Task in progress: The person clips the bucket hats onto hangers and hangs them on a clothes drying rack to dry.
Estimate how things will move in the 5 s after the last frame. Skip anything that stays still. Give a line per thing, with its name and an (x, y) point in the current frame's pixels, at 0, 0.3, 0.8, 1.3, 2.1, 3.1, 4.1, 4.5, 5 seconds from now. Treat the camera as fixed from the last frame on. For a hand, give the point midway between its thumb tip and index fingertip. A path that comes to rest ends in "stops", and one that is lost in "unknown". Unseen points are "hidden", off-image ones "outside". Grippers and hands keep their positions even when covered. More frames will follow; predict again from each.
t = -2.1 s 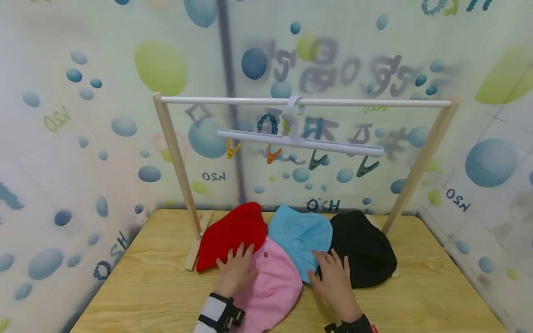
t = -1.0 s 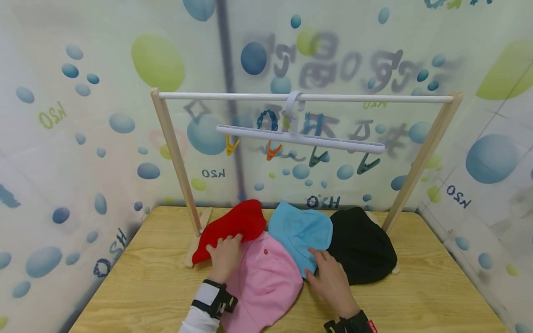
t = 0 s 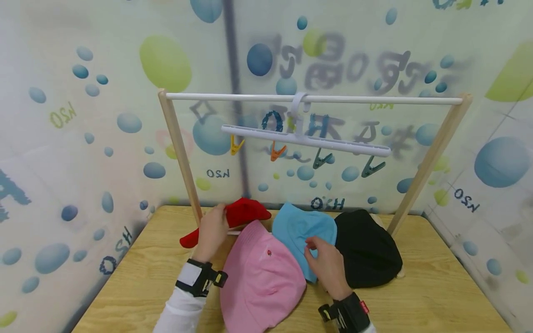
red bucket hat: (230, 216) (227, 213) (224, 210) (226, 206) (224, 197) (225, 198) (225, 198) stops
left hand: (222, 211) (217, 202) (211, 195) (207, 189) (203, 182) (205, 183) (206, 182) (209, 183) (213, 183)
right hand: (300, 245) (296, 238) (285, 226) (269, 211) (248, 180) (239, 145) (233, 153) stops

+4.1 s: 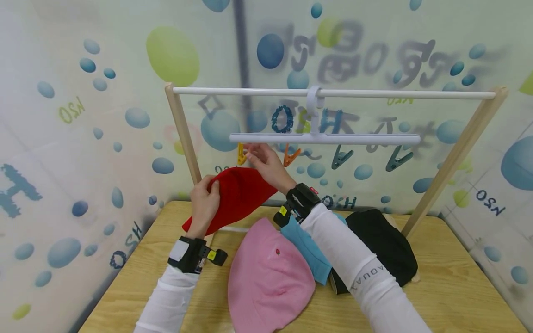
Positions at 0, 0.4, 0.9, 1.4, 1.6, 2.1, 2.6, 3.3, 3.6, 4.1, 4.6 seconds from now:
red bucket hat: (233, 196) (235, 197) (236, 199) (237, 200) (237, 199) (235, 199) (227, 199) (212, 197) (212, 197) (216, 200) (219, 204)
white hanger with colored clips: (318, 139) (318, 137) (318, 137) (316, 137) (316, 136) (315, 138) (305, 133) (285, 131) (285, 134) (286, 132) (289, 132)
left hand: (214, 180) (217, 181) (221, 181) (224, 180) (224, 177) (222, 178) (211, 181) (195, 179) (193, 179) (197, 181) (199, 183)
right hand: (242, 151) (242, 153) (239, 153) (237, 156) (237, 157) (237, 158) (256, 176) (262, 185) (263, 188) (271, 193) (276, 197)

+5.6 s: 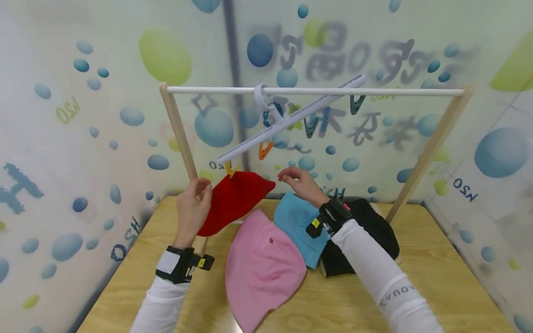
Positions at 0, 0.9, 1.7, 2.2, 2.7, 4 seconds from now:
pink bucket hat: (263, 267) (263, 267) (263, 267) (263, 267) (264, 264) (261, 255)
left hand: (205, 185) (233, 207) (248, 229) (265, 262) (277, 278) (274, 283)
right hand: (276, 177) (269, 165) (259, 153) (263, 146) (263, 150) (261, 153)

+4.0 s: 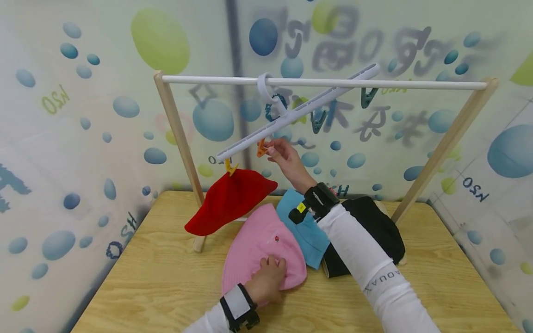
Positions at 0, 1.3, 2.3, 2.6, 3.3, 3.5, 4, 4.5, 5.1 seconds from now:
pink bucket hat: (262, 254) (257, 248) (258, 223) (257, 219) (254, 204) (253, 200) (253, 198) stops
left hand: (275, 284) (265, 266) (248, 218) (249, 202) (246, 180) (245, 177) stops
right hand: (264, 149) (262, 150) (264, 152) (261, 148) (255, 145) (255, 145) (253, 142) (255, 142) (259, 145)

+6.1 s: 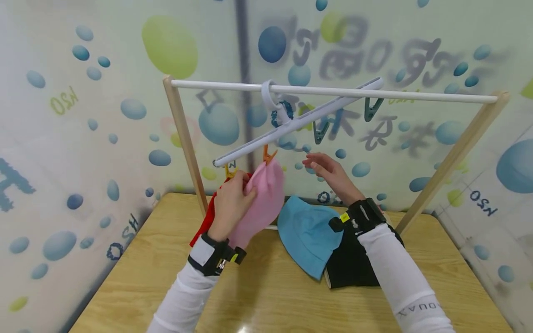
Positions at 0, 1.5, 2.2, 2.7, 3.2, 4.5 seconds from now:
light blue bucket hat: (309, 234) (309, 234) (309, 234) (313, 231) (303, 229) (298, 230)
left hand: (248, 184) (288, 215) (312, 256) (317, 271) (300, 276) (306, 262)
right hand: (306, 161) (319, 164) (325, 171) (325, 175) (326, 173) (324, 147)

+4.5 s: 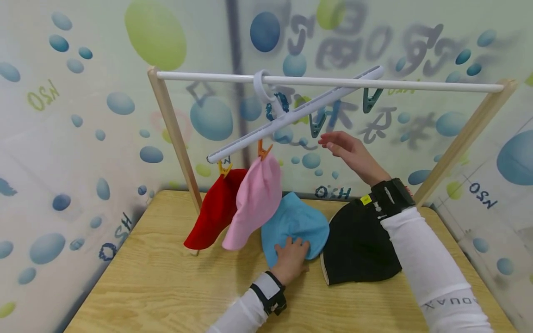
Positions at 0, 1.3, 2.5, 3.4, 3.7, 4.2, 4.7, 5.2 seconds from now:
light blue bucket hat: (294, 229) (289, 225) (292, 204) (290, 191) (289, 189) (292, 186) stops
white hanger with colored clips: (285, 118) (285, 120) (273, 126) (269, 128) stops
left hand: (304, 259) (291, 236) (273, 200) (271, 185) (272, 181) (270, 173) (268, 172) (271, 176)
right hand: (321, 141) (321, 119) (306, 136) (294, 139) (291, 139) (289, 140) (295, 146) (298, 145)

